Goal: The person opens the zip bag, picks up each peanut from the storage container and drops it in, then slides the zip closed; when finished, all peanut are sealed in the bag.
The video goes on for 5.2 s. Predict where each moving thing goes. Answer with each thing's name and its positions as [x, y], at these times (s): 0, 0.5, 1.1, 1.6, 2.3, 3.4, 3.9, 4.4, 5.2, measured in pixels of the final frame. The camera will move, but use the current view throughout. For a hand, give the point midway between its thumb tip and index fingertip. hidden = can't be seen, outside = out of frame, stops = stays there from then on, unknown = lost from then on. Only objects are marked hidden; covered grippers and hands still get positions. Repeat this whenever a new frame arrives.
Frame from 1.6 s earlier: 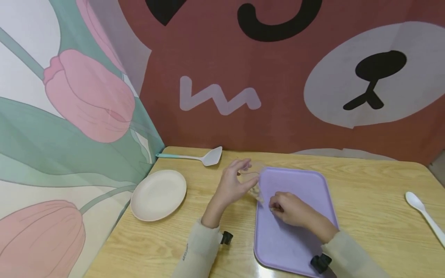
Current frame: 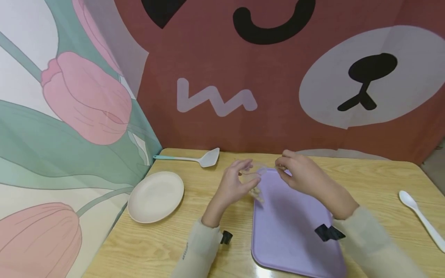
clear zip bag with peanuts: [254, 183] [257, 183] [257, 183] [257, 184] [262, 184] [273, 185] stops
peanut: [280, 167] [266, 165] hidden hidden hidden hidden hidden hidden hidden
right hand: [280, 171] [267, 168] [259, 169] [265, 170] [270, 177] [291, 173] [297, 169] [295, 176] [293, 177]

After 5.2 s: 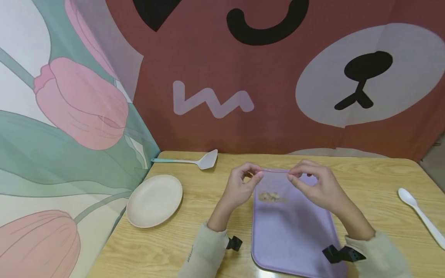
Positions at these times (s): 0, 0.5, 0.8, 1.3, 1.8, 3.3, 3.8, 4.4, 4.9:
clear zip bag with peanuts: [273, 186] [272, 185] [275, 185] [276, 186] [280, 187] [267, 183] [238, 198] [231, 196] [233, 195]
left hand: [265, 173] [268, 173] [274, 175] [277, 175] [280, 178] [259, 172] [229, 188] [226, 174] [228, 179]
right hand: [290, 179] [287, 179] [287, 178] [286, 179] [284, 180] [289, 180] [258, 193] [247, 179] [249, 179]

